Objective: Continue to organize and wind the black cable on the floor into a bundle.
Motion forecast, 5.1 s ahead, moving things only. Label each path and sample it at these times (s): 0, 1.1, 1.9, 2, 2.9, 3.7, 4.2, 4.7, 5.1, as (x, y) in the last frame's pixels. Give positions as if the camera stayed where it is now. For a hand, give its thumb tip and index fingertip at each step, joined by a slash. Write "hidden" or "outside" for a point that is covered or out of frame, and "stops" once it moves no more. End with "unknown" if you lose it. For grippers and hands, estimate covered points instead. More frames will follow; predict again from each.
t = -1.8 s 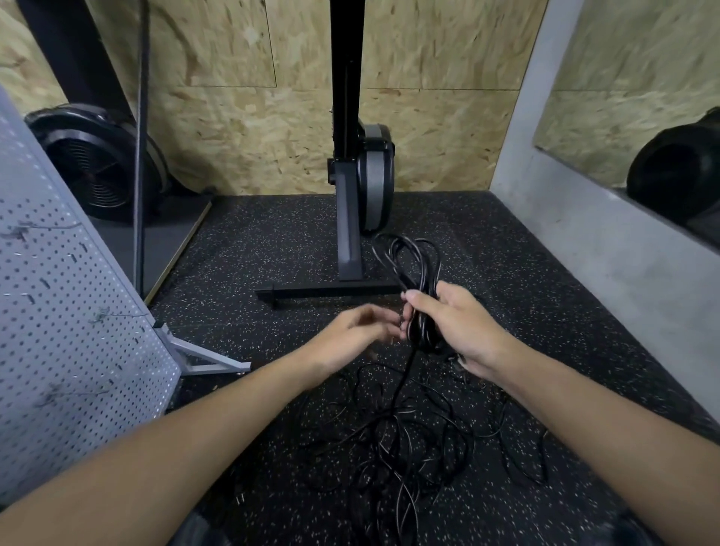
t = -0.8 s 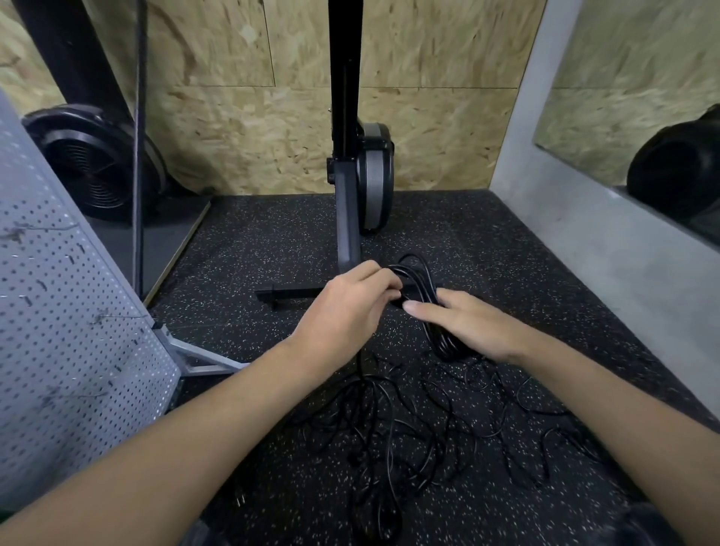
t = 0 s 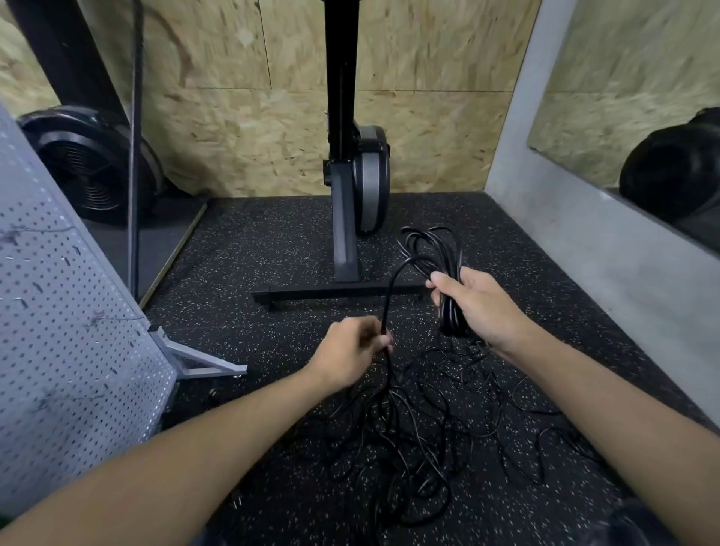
black cable: (441, 281) (409, 304) (435, 270) (446, 259) (465, 248) (417, 318) (418, 320) (421, 328) (412, 334)
left hand: (387, 338)/(386, 347) (384, 284)/(378, 294) (405, 372)/(397, 377) (406, 341)/(400, 345) (390, 378)/(388, 384) (398, 290)/(400, 282) (393, 292)/(385, 283) (394, 306)/(388, 298) (405, 298)/(397, 297)
right hand: (432, 272)/(428, 294) (393, 303)/(389, 308) (424, 273)/(432, 292) (438, 272)/(443, 279) (453, 250)/(457, 267) (393, 328)/(403, 319) (397, 315)/(418, 337) (405, 329)/(432, 345) (386, 343)/(388, 339)

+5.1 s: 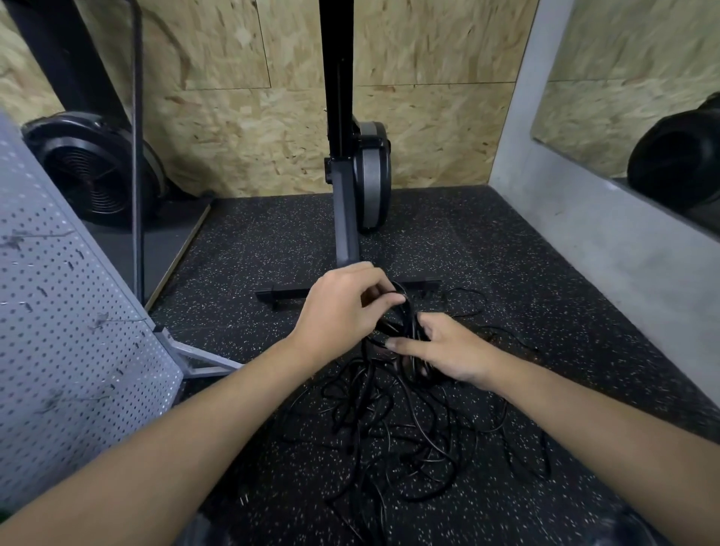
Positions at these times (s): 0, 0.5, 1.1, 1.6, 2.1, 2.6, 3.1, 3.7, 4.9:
black cable: (409, 331) (421, 304) (443, 283) (460, 262) (448, 290) (426, 295) (411, 309) (425, 284) (467, 263)
left hand: (401, 295)/(393, 294) (377, 294)/(365, 275) (386, 332)/(387, 330) (373, 308)/(378, 309) (369, 299)/(374, 298) (375, 280)/(377, 312) (376, 281)/(373, 285) (406, 379)/(424, 343) (389, 373)/(374, 354)
right hand: (383, 340)/(386, 336) (405, 292)/(398, 299) (429, 273)/(426, 285) (447, 255)/(446, 268) (434, 277)/(432, 286) (412, 290)/(412, 304) (396, 306)/(393, 302) (408, 282)/(405, 290) (454, 267)/(470, 271)

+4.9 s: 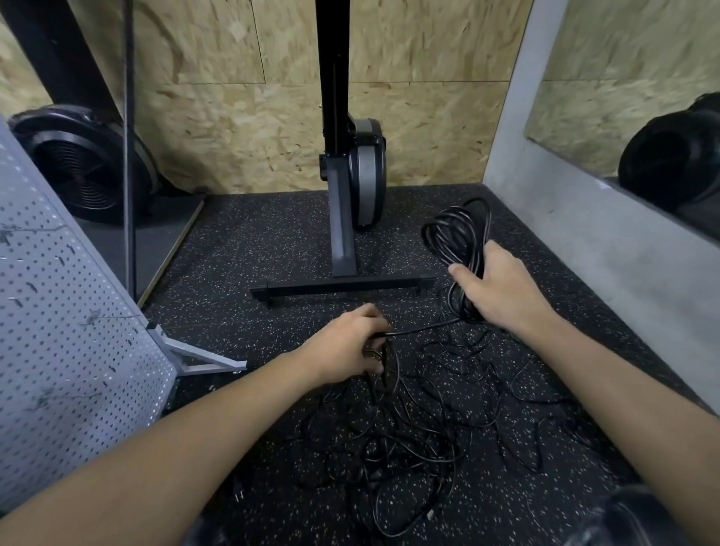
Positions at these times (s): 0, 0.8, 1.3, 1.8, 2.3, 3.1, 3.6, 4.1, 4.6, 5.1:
black cable: (464, 259) (417, 319) (397, 333) (388, 323) (405, 294) (399, 294) (443, 255) (432, 280) (401, 327) (414, 311)
left hand: (386, 369)/(371, 349) (399, 293)/(388, 290) (401, 324)/(396, 282) (379, 305)/(370, 317) (347, 314)/(355, 319) (364, 275)/(363, 283) (386, 351)/(385, 351) (401, 325)/(395, 320) (392, 316)/(368, 303) (352, 335)/(357, 342)
right hand: (451, 262)/(466, 267) (415, 325)/(419, 330) (399, 356)/(400, 348) (392, 341)/(385, 308) (409, 304)/(410, 303) (391, 292)/(389, 293) (430, 250)/(423, 249) (427, 288)/(428, 259) (392, 344)/(381, 315) (415, 316)/(403, 292)

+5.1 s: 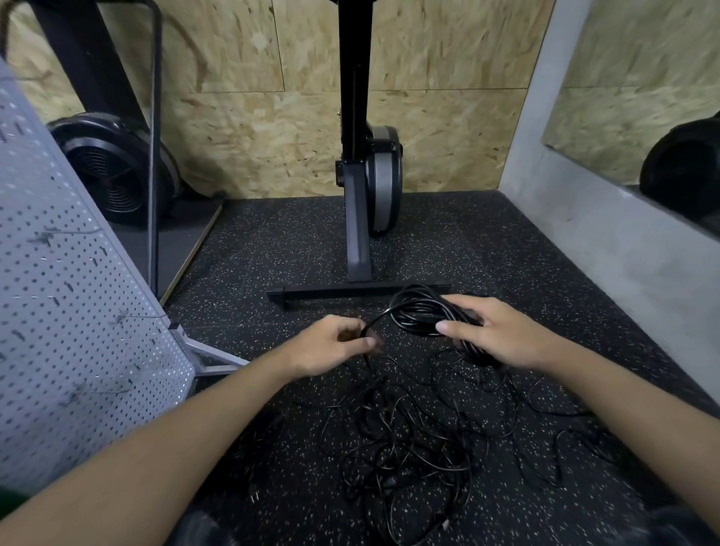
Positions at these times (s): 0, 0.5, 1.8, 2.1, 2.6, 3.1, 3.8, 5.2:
black cable: (435, 319) (454, 288) (418, 321) (421, 322) (432, 302) (470, 283) (456, 284) (448, 314)
left hand: (372, 340)/(378, 348) (370, 277)/(370, 277) (390, 287)/(377, 298) (405, 286)/(385, 303) (403, 363)/(406, 356) (365, 371)/(358, 362) (422, 368)/(433, 341) (423, 298)/(417, 294)
right hand: (437, 324)/(425, 299) (443, 287)/(443, 288) (398, 324)/(394, 317) (405, 322)/(397, 325) (417, 304)/(417, 314) (450, 283)/(448, 287) (438, 287)/(438, 292) (441, 329)/(439, 313)

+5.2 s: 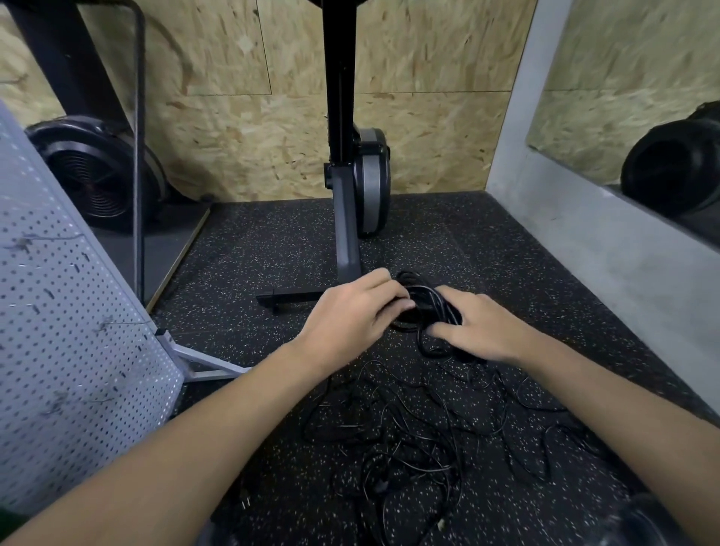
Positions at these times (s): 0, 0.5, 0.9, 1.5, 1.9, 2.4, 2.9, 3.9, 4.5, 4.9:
black cable: (433, 313) (419, 338) (411, 348) (388, 366) (432, 285) (424, 327) (386, 370) (427, 314) (387, 350) (381, 340)
left hand: (408, 298)/(403, 294) (417, 303)/(411, 303) (399, 310)/(382, 309) (389, 313)/(374, 334) (401, 323)/(402, 354) (412, 344)/(404, 340) (384, 322)/(370, 331) (408, 343)/(399, 356) (388, 305)/(372, 321) (371, 302)/(371, 320)
right hand: (427, 328)/(425, 313) (394, 358)/(399, 337) (407, 361)/(403, 363) (395, 399)/(378, 374) (429, 311)/(439, 289) (432, 344)/(435, 318) (407, 383)/(397, 357) (436, 331)/(438, 294) (413, 367)/(384, 339) (396, 357)/(375, 315)

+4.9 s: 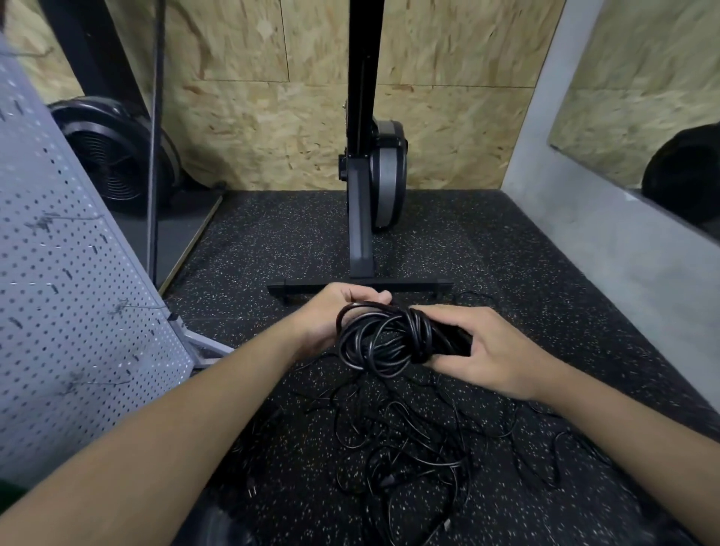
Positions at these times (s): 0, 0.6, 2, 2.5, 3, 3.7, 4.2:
black cable: (404, 338) (452, 287) (420, 304) (473, 279) (469, 314) (419, 304) (443, 317)
left hand: (394, 298)/(394, 317) (420, 352)/(424, 373) (415, 324)/(424, 330) (410, 342)/(398, 355) (433, 313)/(418, 313) (389, 313)/(392, 327) (437, 361)/(422, 367)
right hand: (420, 356)/(399, 312) (452, 325)/(458, 270) (448, 331)/(427, 280) (487, 303)/(483, 259) (489, 326)/(464, 283) (438, 332)/(420, 282) (468, 334)/(455, 289)

